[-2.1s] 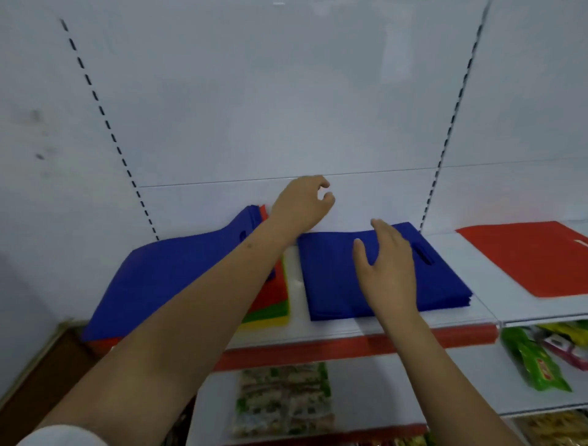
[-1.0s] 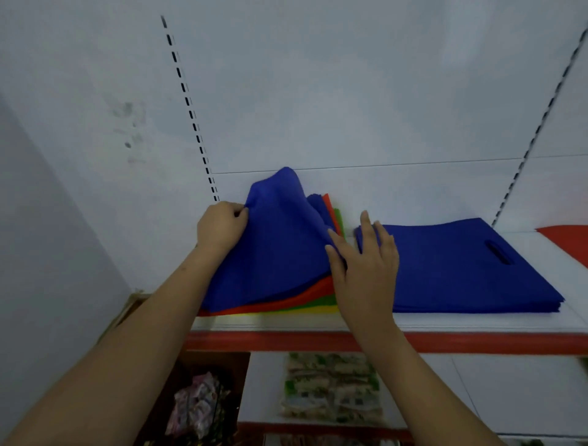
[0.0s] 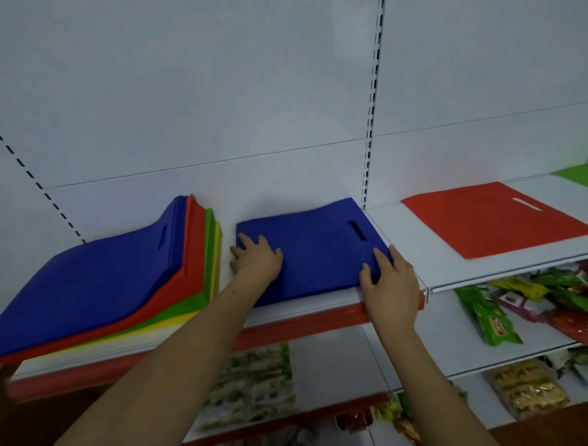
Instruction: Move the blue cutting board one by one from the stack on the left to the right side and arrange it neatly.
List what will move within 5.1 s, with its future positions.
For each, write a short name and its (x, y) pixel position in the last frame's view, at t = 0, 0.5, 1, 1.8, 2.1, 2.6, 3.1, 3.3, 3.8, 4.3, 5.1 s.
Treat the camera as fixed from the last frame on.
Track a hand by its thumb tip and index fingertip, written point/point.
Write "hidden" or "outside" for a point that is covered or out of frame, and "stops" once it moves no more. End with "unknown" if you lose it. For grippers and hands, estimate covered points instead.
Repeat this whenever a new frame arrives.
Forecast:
blue bag with slot handle: (96, 280) (96, 280) (96, 280) (75, 273) (120, 215) (294, 242) (302, 249) stops
blue bag with slot handle: hidden hidden hidden hidden (120, 284) (120, 284) (120, 284) (120, 284) (120, 284) (172, 266) (237, 189)
left hand: (277, 249)/(258, 236) (283, 226)/(271, 208) (85, 232)/(85, 230) (68, 260)/(77, 274) (111, 192)/(122, 210) (257, 215)/(265, 204) (265, 240)/(255, 229) (269, 220)/(256, 207) (123, 187)/(122, 172) (80, 262)/(76, 276) (178, 144)/(190, 163)
right hand: (366, 266)/(380, 252) (359, 243)/(379, 226) (140, 268)/(153, 238) (145, 277)/(146, 251) (213, 238)/(231, 203) (365, 251)/(370, 231) (357, 258)/(388, 242) (354, 249)/(394, 229) (246, 231)/(276, 201) (163, 286)/(177, 253) (278, 215)/(321, 222)

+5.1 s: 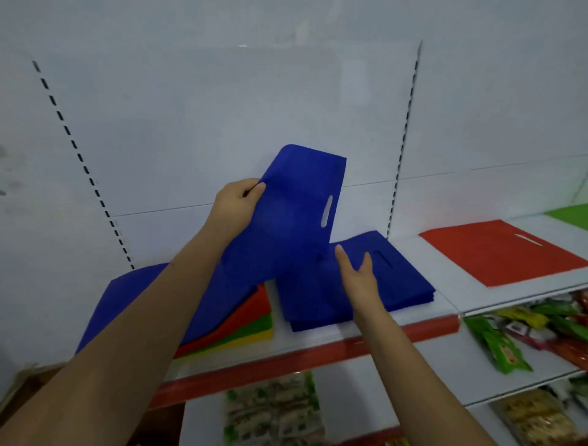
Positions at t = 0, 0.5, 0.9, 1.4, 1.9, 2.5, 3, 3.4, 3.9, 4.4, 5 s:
blue bag with slot handle: (280, 221) (328, 251) (344, 279) (345, 278) (345, 278) (345, 278) (345, 278) hidden hidden hidden hidden
blue bag with slot handle: (129, 299) (129, 299) (129, 299) (129, 299) (129, 299) (183, 295) (299, 244) (345, 269) (350, 275) (340, 284) (340, 284)
left hand: (261, 184)/(264, 199) (305, 221)/(300, 213) (305, 276)/(287, 254) (313, 242)/(296, 227) (140, 283)/(124, 281) (136, 283)/(139, 287) (243, 225)/(247, 205) (304, 267)/(303, 234) (315, 288)/(306, 286) (248, 234)/(261, 224) (142, 294)/(130, 287)
right hand: (339, 245)/(367, 252) (392, 269)/(401, 281) (402, 291)/(433, 268) (380, 260)/(406, 241) (217, 300)/(243, 270) (233, 293)/(236, 272) (361, 259)/(365, 242) (393, 284)/(395, 264) (405, 288)/(418, 278) (315, 273)/(326, 249) (230, 303)/(248, 274)

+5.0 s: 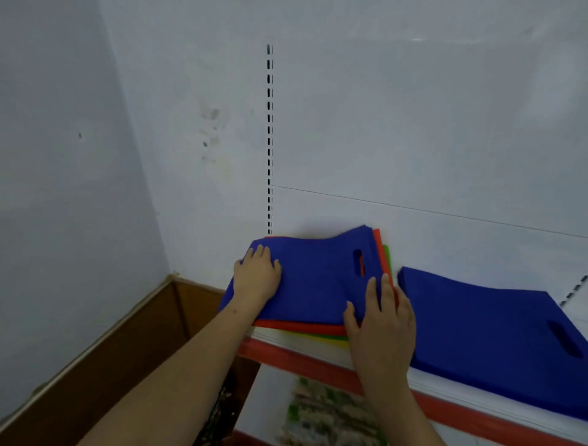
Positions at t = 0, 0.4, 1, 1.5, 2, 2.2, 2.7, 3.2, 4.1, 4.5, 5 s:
blue bag with slot handle: (308, 278) (303, 277) (492, 284) (500, 343) (498, 338) (498, 338) (498, 338) (498, 338) hidden hidden hidden
blue bag with slot handle: hidden hidden (333, 287) (333, 287) (333, 287) (333, 287) (305, 277) (312, 273) (501, 349) (499, 339) (504, 339)
left hand: (275, 259)/(266, 249) (268, 258)/(267, 275) (422, 235)/(422, 230) (439, 313)/(427, 300) (481, 244)/(476, 216) (373, 212)/(373, 197) (274, 254)/(268, 254) (280, 245)/(280, 259) (440, 320)/(423, 295) (449, 304)/(437, 281) (386, 208)/(397, 211)
right hand: (354, 305)/(378, 284) (355, 307)/(356, 293) (571, 346)/(581, 320) outside (515, 329)/(555, 314) (408, 305)/(438, 279) (356, 315)/(374, 292) (366, 302)/(375, 283) outside (569, 394)/outside (402, 297)/(426, 271)

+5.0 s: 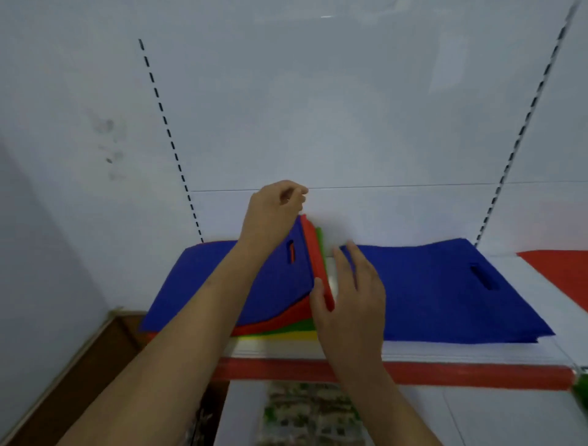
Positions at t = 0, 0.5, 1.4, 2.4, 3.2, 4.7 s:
blue bag with slot handle: (262, 290) (246, 277) (434, 278) (425, 291) stops
blue bag with slot handle: hidden hidden (248, 287) (248, 287) (243, 277) (444, 287)
left hand: (295, 192)/(308, 193) (218, 263)/(215, 273) (388, 237)/(380, 235) (270, 194)/(278, 200) (208, 257)/(204, 255) (377, 254)/(387, 238)
right hand: (323, 277)/(342, 246) (297, 298)/(304, 277) (513, 300)/(522, 279) (316, 266)/(330, 243) (294, 299)/(296, 281) (541, 300)/(536, 293)

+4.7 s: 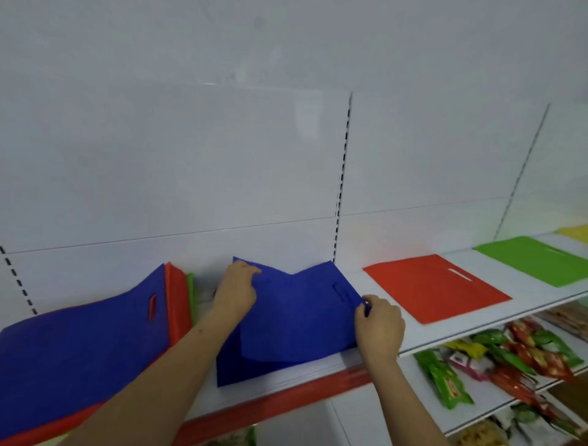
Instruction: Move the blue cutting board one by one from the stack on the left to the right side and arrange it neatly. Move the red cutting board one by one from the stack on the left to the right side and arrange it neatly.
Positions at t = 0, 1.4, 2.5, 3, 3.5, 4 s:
blue bag with slot handle: (294, 313) (269, 319) hidden hidden hidden hidden
blue bag with slot handle: (83, 354) (96, 345) (292, 307) (287, 318) (267, 321) (267, 321)
red bag with slot handle: hidden hidden (79, 362) (79, 362) (79, 362) (93, 348)
left hand: (245, 291)/(255, 274) (52, 330)/(48, 325) (243, 285)/(244, 267) (238, 317)/(235, 304) (234, 300)/(238, 275) (15, 408)/outside
right hand: (365, 306)/(363, 301) (154, 355)/(170, 331) (358, 314)/(360, 294) (350, 320)/(353, 313) (290, 275)/(304, 260) (151, 303)/(166, 272)

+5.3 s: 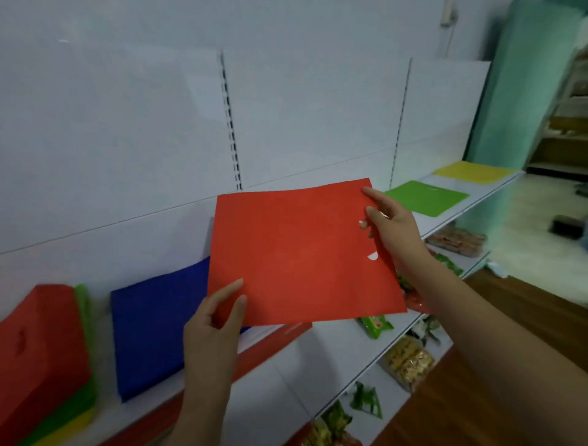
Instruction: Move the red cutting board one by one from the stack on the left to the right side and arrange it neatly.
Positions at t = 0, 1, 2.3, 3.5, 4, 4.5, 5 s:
red bag with slot handle: (299, 255) (349, 231) (337, 230) (337, 230) (337, 230) (337, 230) hidden
red bag with slot handle: (23, 345) (23, 345) (23, 345) outside outside (47, 331) (377, 231)
left hand: (245, 296)/(245, 280) (324, 246)/(322, 258) (254, 254)/(235, 244) outside outside outside (321, 277)/(318, 276)
right hand: (369, 209)/(367, 190) (362, 202)/(369, 209) (233, 197)/(222, 190) (7, 330)/(26, 307) outside (174, 239)/(154, 213) (416, 196)/(423, 168)

